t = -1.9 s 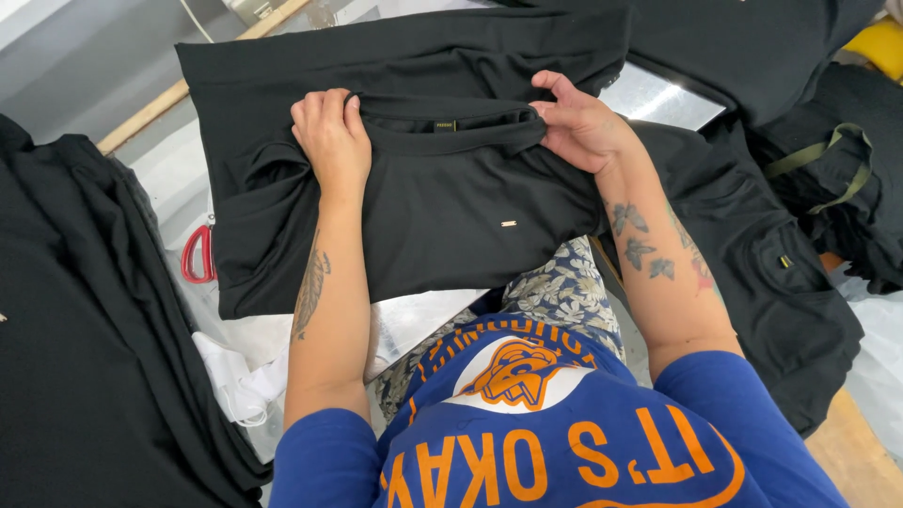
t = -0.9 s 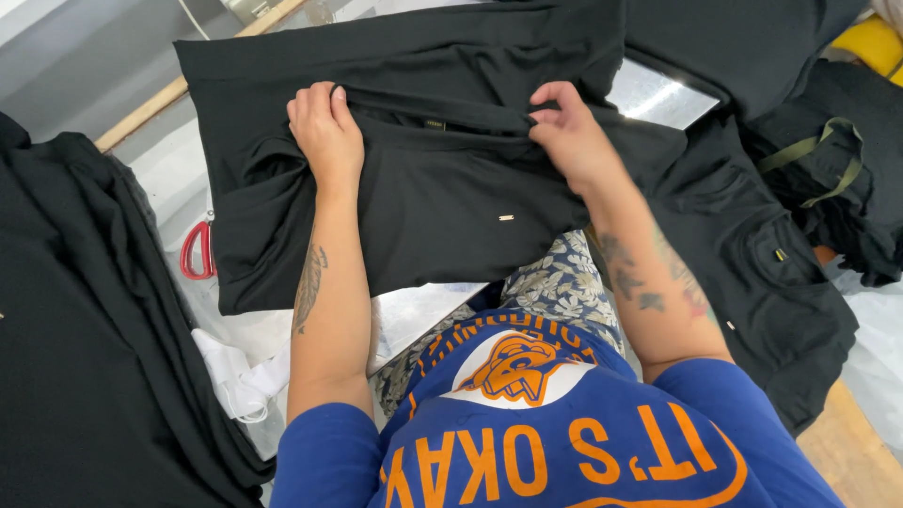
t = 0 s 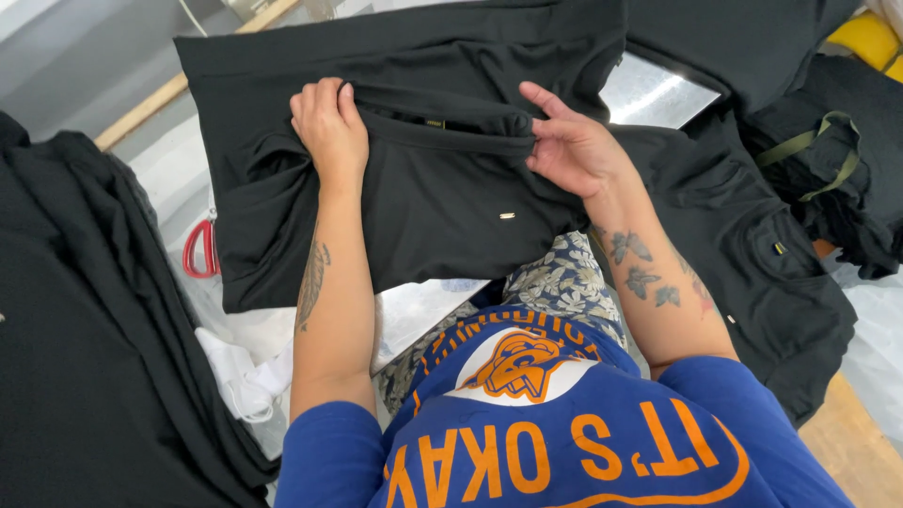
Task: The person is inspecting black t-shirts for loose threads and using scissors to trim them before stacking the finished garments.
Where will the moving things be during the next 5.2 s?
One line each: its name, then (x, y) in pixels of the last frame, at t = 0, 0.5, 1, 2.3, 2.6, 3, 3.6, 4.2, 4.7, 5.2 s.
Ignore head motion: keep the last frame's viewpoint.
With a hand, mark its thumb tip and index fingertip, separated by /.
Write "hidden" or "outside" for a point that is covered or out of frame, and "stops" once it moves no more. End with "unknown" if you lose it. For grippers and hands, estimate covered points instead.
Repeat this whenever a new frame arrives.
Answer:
right hand: (532, 124)/(523, 87) (497, 177)/(498, 168) (503, 169)/(502, 168) stops

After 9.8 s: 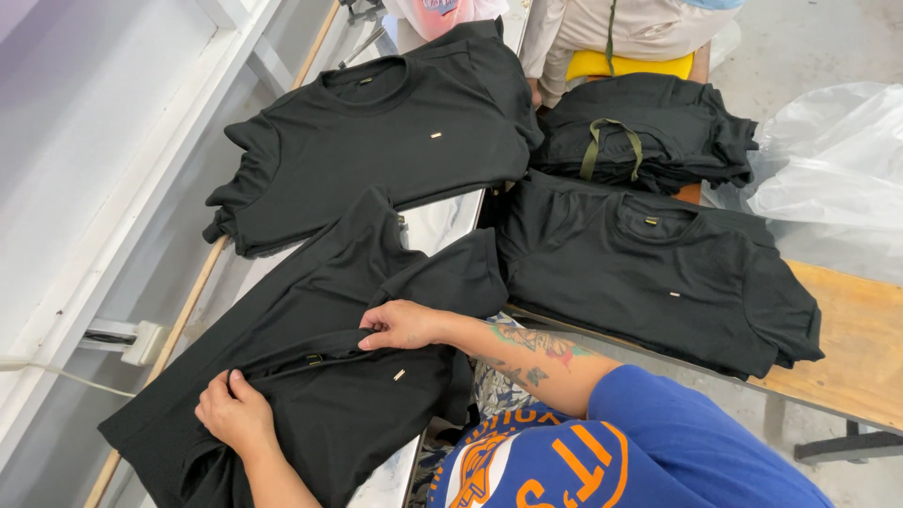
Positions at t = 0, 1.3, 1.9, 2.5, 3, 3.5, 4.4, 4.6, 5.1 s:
black t-shirt: (301, 373) (303, 392) (310, 372) (302, 396) (310, 393) (313, 388) (297, 411) (296, 396) (296, 390)
red-handled scissors: hidden outside outside outside (225, 476) (336, 392) (309, 362) (299, 368) (314, 361)
left hand: (233, 372)/(229, 372) (188, 432)/(187, 429) outside outside (240, 475)/(226, 463) (344, 410)/(330, 387) (339, 352)/(323, 355) (335, 355)/(319, 361) (344, 352)/(330, 355)
right hand: (362, 346)/(367, 343) (359, 340)/(358, 334) (352, 323)/(352, 323) (354, 327)/(356, 334) (357, 321)/(356, 328) (367, 320)/(364, 326) (354, 351)/(342, 332) (347, 360)/(346, 335) (355, 342)/(349, 343)

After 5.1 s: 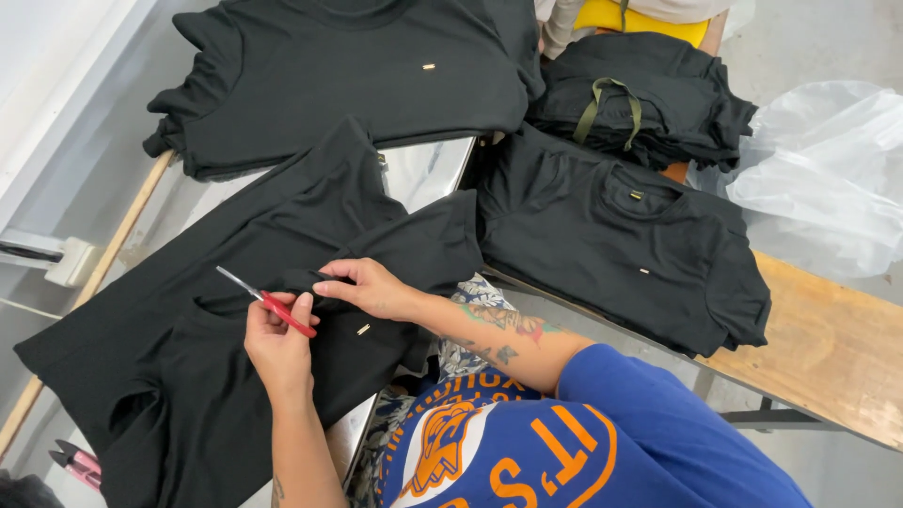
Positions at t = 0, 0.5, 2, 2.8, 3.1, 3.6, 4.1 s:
red-handled scissors: (271, 303) (284, 299) (287, 316) stops
left hand: (305, 295)/(289, 297) (304, 295)/(291, 293) (300, 329)/(285, 321) stops
right hand: (319, 286)/(311, 286) (318, 285)/(311, 284) (323, 261)/(314, 259) stops

